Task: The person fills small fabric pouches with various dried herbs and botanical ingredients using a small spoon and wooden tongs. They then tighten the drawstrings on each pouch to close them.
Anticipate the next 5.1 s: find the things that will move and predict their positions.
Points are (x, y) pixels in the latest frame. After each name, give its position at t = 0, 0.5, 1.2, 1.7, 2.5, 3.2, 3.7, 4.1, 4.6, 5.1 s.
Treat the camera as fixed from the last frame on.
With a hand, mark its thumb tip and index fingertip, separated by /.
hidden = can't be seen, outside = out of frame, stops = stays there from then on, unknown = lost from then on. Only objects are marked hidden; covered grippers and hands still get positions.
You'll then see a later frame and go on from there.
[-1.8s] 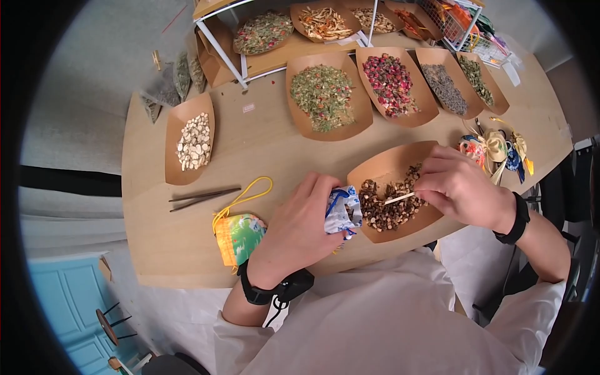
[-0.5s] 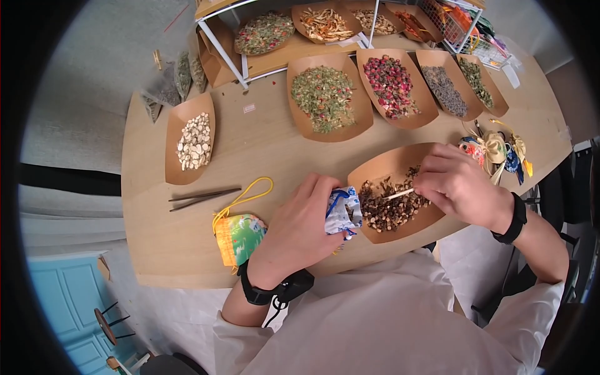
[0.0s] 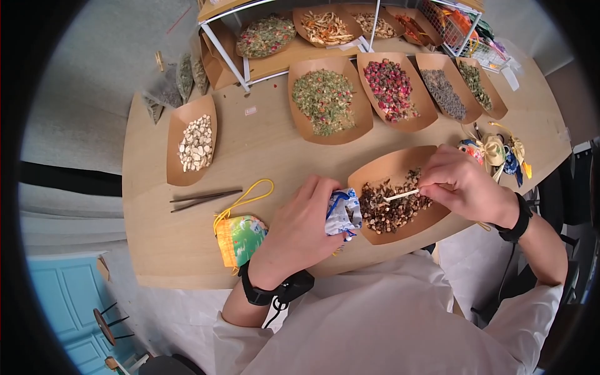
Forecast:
small white spoon: (400, 195) (394, 174) (400, 204) (402, 198) (396, 199) (401, 191) (407, 170) (401, 204) (398, 201) (384, 198)
right hand: (427, 191)/(426, 191) (436, 181)/(440, 177) (426, 201)/(427, 200) (429, 195)/(431, 196) (429, 196)/(430, 195) (432, 189)/(431, 188) (443, 175)/(447, 172) (431, 199)/(434, 198) (428, 198)/(427, 198) (424, 197)/(426, 195)

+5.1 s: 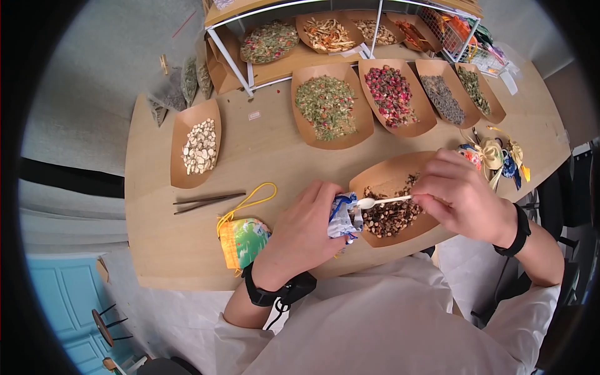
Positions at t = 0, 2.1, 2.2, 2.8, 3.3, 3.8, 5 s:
small white spoon: (384, 201) (395, 196) (386, 201) (396, 205) (395, 201) (395, 188) (399, 199)
right hand: (423, 199)/(426, 198) (427, 195)/(427, 194) (424, 197)/(424, 195) (426, 200)/(427, 200) (425, 198)/(426, 199) (429, 186)/(431, 184) (429, 194)/(431, 193)

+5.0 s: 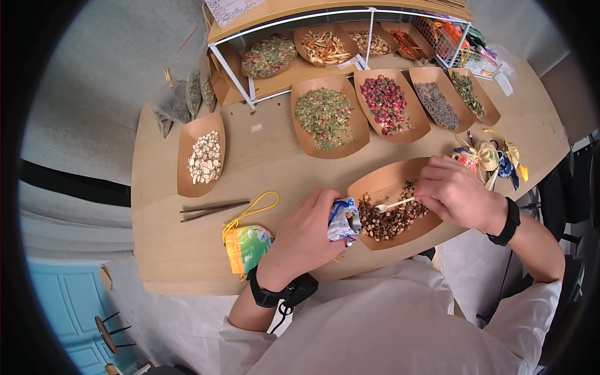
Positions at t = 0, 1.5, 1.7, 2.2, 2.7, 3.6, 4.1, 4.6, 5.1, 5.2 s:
blue and white fabric pouch: hidden (343, 221) (342, 220) (343, 219) (343, 220) (343, 220) (342, 220) (340, 220) (333, 233) (323, 251)
small white spoon: (396, 203) (393, 207) (379, 206) (387, 198) (373, 205) (389, 208) (389, 207) (376, 204) (415, 201) (422, 204)
right hand: (424, 198)/(426, 196) (421, 202)/(422, 203) (412, 201)/(413, 201) (421, 197)/(420, 196) (409, 203)/(413, 200) (422, 207)/(422, 204) (419, 203)/(420, 203) (415, 209)/(419, 202) (453, 212)/(455, 207) (460, 211)/(462, 206)

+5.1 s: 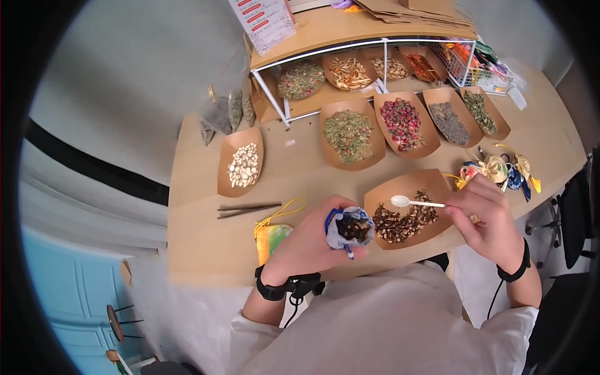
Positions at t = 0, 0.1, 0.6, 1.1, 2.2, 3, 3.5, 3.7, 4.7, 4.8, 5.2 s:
blue and white fabric pouch: (350, 230) (338, 240) (356, 241) (359, 246) (364, 240) (360, 234) (369, 216) (373, 230) (380, 243) stops
small white spoon: (417, 202) (423, 204) (408, 239) (363, 241) (360, 228) (360, 219) (369, 199) (376, 206) (384, 236) (392, 233) (415, 223)
left hand: (362, 252)/(350, 210) (362, 267)/(356, 217) (376, 265)/(370, 219) (371, 275)/(375, 222) (371, 258)/(374, 215) (367, 257)/(373, 208) (375, 239)/(385, 196) (376, 250)/(391, 207) (386, 264)/(402, 216) stops
right hand: (451, 212)/(452, 207) (456, 210)/(458, 206) (447, 238)/(442, 223) (389, 238)/(378, 227) (395, 218)/(395, 213) (405, 231)/(394, 209) (418, 230)/(397, 201) (420, 235)/(407, 208) (422, 257)/(414, 236) (428, 254)/(421, 233) (442, 245)/(439, 225)

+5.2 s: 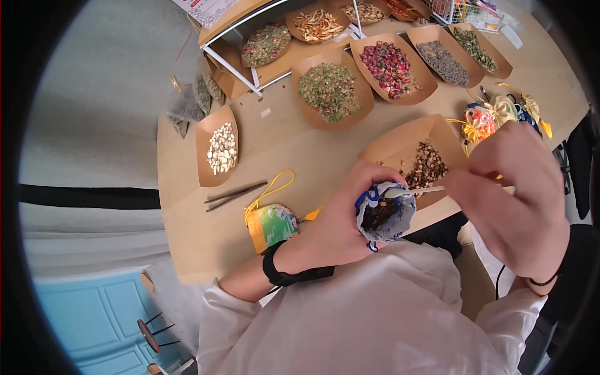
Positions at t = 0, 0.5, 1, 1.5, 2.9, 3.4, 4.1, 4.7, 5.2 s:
blue and white fabric pouch: (385, 213) (387, 211) (351, 188) (349, 192) stops
small white spoon: (422, 190) (395, 213) (460, 145) (440, 171) (436, 168) (417, 175) (403, 164) (405, 171) (395, 174)
left hand: (398, 237)/(402, 181) (403, 234)/(403, 179) (372, 211)/(362, 163) (368, 216)/(357, 172) (367, 231)/(354, 177) (363, 227)/(350, 174) (364, 228)/(351, 174) (364, 223)/(351, 173) (364, 222)/(351, 174)
right hand: (461, 216)/(456, 190) (443, 225)/(435, 206) (488, 149)/(490, 140) (465, 174)/(468, 168) (468, 165)/(466, 159) (439, 175)/(438, 169) (451, 178)/(444, 157) (431, 167)/(429, 163) (436, 171)/(433, 163)

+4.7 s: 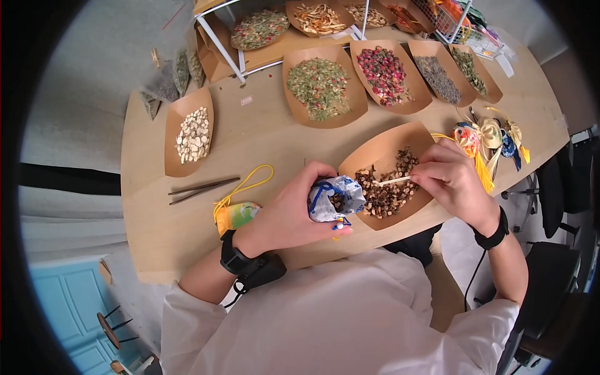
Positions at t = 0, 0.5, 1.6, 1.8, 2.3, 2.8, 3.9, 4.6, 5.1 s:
small white spoon: (392, 181) (389, 183) (401, 188) (411, 180) (395, 177) (387, 189) (405, 186) (406, 183) (402, 154)
right hand: (419, 180)/(418, 176) (431, 185)/(430, 177) (422, 188)/(421, 183) (434, 181)/(434, 175) (443, 188)/(442, 175) (413, 189)/(413, 186) (437, 187)/(436, 183) (432, 185)/(433, 181) (440, 169)/(442, 161)

